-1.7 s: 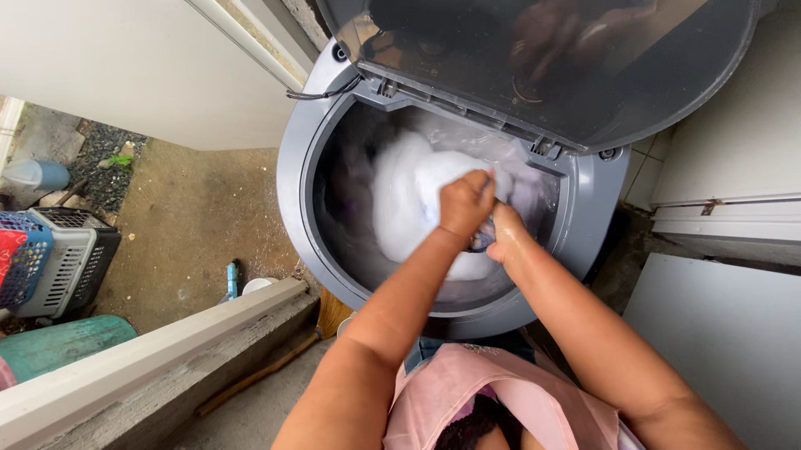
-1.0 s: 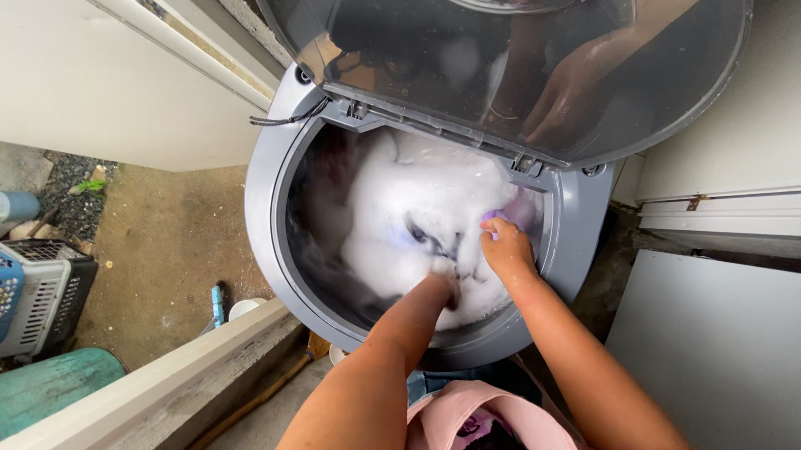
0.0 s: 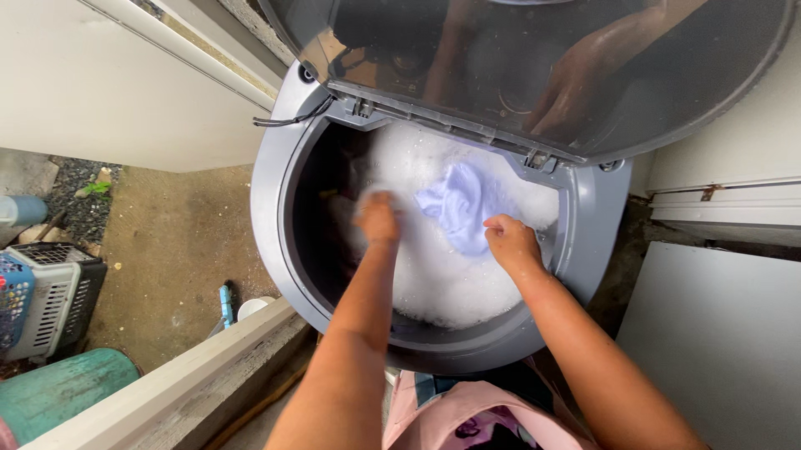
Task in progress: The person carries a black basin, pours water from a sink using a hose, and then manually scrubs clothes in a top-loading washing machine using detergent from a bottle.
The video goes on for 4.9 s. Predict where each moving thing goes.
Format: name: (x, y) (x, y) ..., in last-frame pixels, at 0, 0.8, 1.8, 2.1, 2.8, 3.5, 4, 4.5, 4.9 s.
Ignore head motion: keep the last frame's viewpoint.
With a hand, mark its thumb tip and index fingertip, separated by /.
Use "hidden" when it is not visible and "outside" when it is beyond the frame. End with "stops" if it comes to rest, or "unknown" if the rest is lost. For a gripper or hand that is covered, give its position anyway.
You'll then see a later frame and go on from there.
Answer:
pale lilac-white underwear: hidden hidden hidden hidden hidden (455, 249) (462, 252) (486, 250) (477, 244)
small garment with bright pink trim: hidden (511, 274) (461, 290) (456, 270) (479, 246) (492, 225) (499, 237) hidden hidden
left hand: (399, 214)/(394, 210) (502, 247)/(499, 228) (463, 228)/(453, 216) (523, 248)/(516, 249) (456, 188)/(450, 192) (453, 255)/(457, 251) (497, 287)/(508, 264) (513, 256)/(493, 251) (482, 235)/(474, 240)
right hand: (491, 232)/(487, 224) (495, 182)/(461, 190) (462, 214)/(456, 221) (483, 220)/(469, 222) (495, 208)/(489, 216) (504, 222)/(503, 214) (451, 257)/(439, 215) (455, 214)/(454, 230) (463, 203)/(458, 219)

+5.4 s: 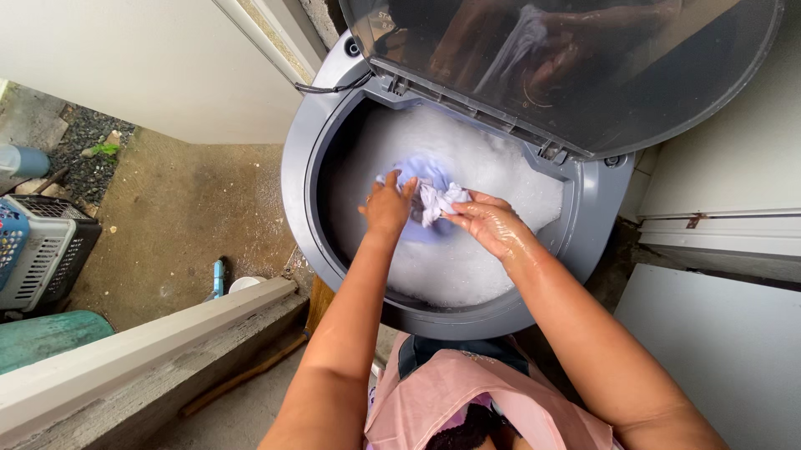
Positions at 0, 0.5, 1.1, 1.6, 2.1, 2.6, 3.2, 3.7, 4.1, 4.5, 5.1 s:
pale lilac-white underwear: (439, 200) (474, 202) (462, 226) (459, 216) (454, 193) (461, 195) (469, 202) (452, 202) (467, 207) (473, 206) (471, 188)
left hand: (413, 184)/(397, 173) (436, 212)/(435, 198) (468, 179)/(463, 192) (426, 159)/(418, 171) (378, 153)/(377, 184) (450, 235)/(436, 179) (464, 202)/(467, 159) (410, 189)/(413, 158) (401, 199)/(395, 185) (433, 196)/(434, 196) (406, 170)/(414, 180)
right hand: (458, 203)/(450, 193) (511, 168)/(509, 172) (463, 203)/(451, 206) (476, 190)/(461, 190) (521, 180)/(512, 176) (488, 198)/(465, 182) (490, 213)/(502, 191) (502, 221)/(491, 201) (502, 224)/(476, 188) (501, 213)/(481, 187) (491, 202)/(487, 166)

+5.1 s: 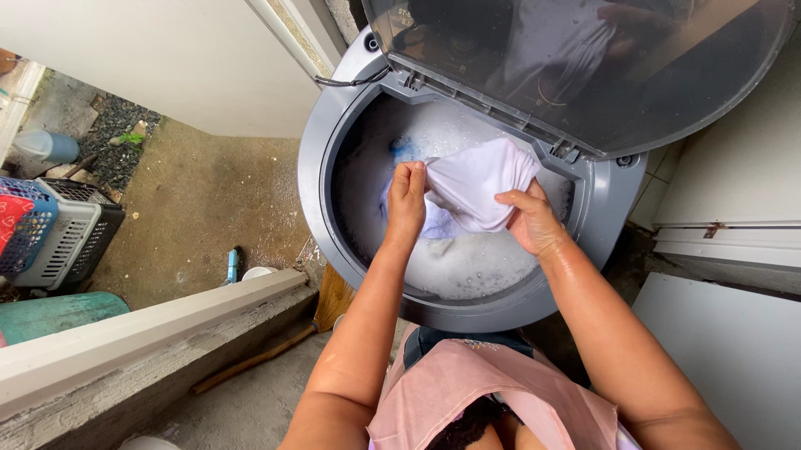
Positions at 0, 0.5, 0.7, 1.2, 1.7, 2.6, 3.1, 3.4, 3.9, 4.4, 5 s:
white bottle with red cap: hidden hidden hidden hidden outside outside (165, 421) (323, 276) (424, 213) (435, 207) (435, 208)
pale lilac-white underwear: (482, 183) (430, 194) (456, 188) (435, 208) (438, 220) (395, 243) (417, 249) (445, 232) (483, 221) (490, 214) (495, 215)
left hand: (420, 162)/(427, 173) (349, 135)/(362, 141) (379, 152)/(378, 153) (398, 191)/(379, 165) (390, 226)/(378, 205) outside (206, 374)/(172, 398) (353, 260)/(330, 235) (411, 190)/(419, 168) (416, 189)/(429, 165) (410, 196)/(424, 168)
right hand: (501, 197)/(499, 162) (506, 209)/(522, 225) (515, 193)/(511, 175) (496, 233)/(471, 208) (458, 234)/(435, 205) (422, 245)/(390, 221) (448, 259)/(409, 226) (476, 252)/(442, 212) (512, 244)/(478, 189) (514, 236)/(487, 182) (522, 237)/(491, 180)

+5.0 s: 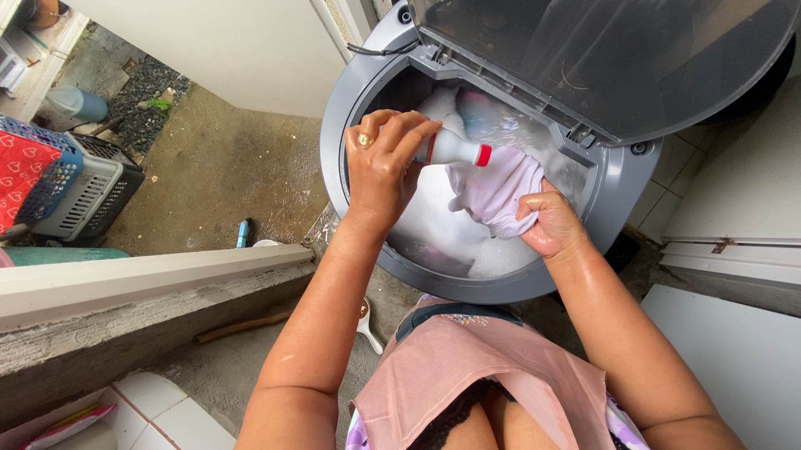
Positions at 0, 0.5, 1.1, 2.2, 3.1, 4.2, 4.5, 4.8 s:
white bottle with red cap: (441, 148) (454, 182) (428, 154) (466, 134) (457, 167) (447, 151) (459, 149) (462, 151)
pale lilac-white underwear: (498, 190) (510, 185) (508, 183) (506, 181) (516, 171) stops
left hand: (420, 155)/(436, 126) (464, 199)/(465, 170) (443, 177)/(428, 138) (449, 134)/(465, 118) (461, 184)/(471, 159) (439, 148)/(451, 129) (439, 144)/(463, 126) (436, 145)/(464, 127)
right hand: (522, 212)/(498, 157) (539, 205)/(508, 162) (537, 209)/(512, 161) (532, 200)/(507, 151) (555, 186)/(519, 146) (529, 188)/(514, 132) stops

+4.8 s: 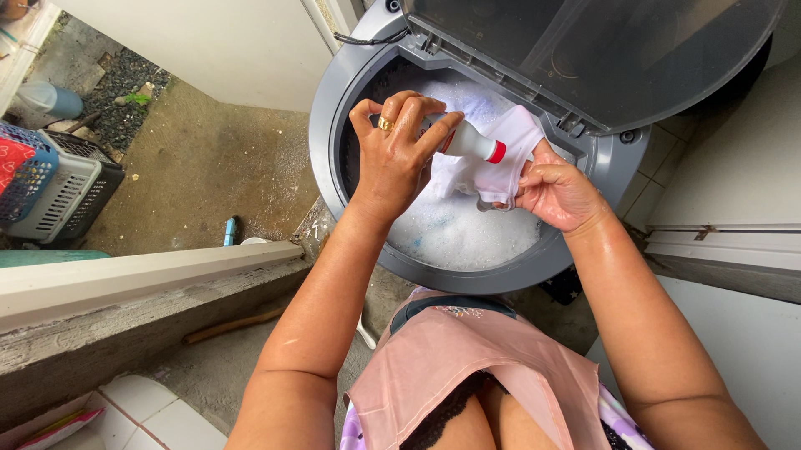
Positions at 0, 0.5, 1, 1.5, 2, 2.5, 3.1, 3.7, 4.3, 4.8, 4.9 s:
white bottle with red cap: (459, 139) (459, 139) (460, 142) (455, 162) (435, 118) (437, 143) (431, 141) (432, 140) (463, 134) stops
pale lilac-white underwear: (503, 162) (505, 163) (510, 184) (511, 185) (489, 183) (467, 182) (472, 168) (468, 172) stops
left hand: (430, 135)/(458, 116) (436, 147)/(451, 119) (465, 165)/(472, 133) (459, 184)/(466, 153) (440, 138)/(424, 102) (419, 160)/(428, 123) (417, 132)/(425, 118) (418, 133)/(428, 119) (442, 130)/(458, 111) stops
right hand: (527, 179)/(510, 120) (531, 171)/(512, 125) (526, 149)/(511, 148) (542, 194)/(504, 141) (515, 180)/(493, 143) (502, 185)/(485, 138) (502, 178)/(490, 122) stops

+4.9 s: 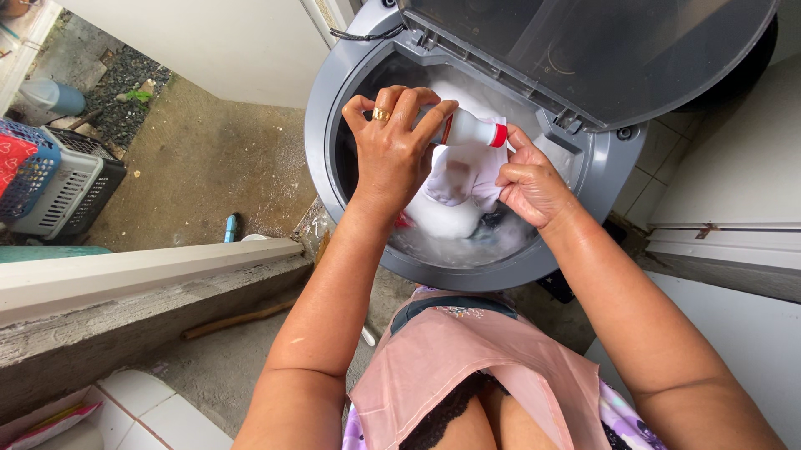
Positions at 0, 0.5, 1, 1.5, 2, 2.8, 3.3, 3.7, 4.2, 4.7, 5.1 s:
white bottle with red cap: (459, 127) (469, 179) (512, 222) (508, 241) (440, 175) (415, 102) (426, 96) (417, 149) (429, 166) (431, 142) (449, 134)
pale lilac-white underwear: (467, 171) (484, 140) (485, 174) (499, 170) (501, 168) (482, 148) (491, 158) (500, 164) (512, 171) hidden hidden
left hand: (435, 127)/(453, 104) (481, 205)/(461, 163) (515, 250)/(512, 206) (513, 267)/(508, 223) (444, 197)/(448, 162) (428, 125)/(423, 93) (440, 117)/(433, 87) (427, 168)/(430, 143) (436, 190)/(441, 155) (429, 162)/(421, 124) (427, 127)/(439, 107)
right hand: (500, 179)/(485, 123) (500, 174)/(491, 115) (506, 145)/(499, 119) (512, 131)/(489, 137) (528, 119)/(485, 129) (524, 149)/(507, 134) (539, 121)/(497, 125) unknown

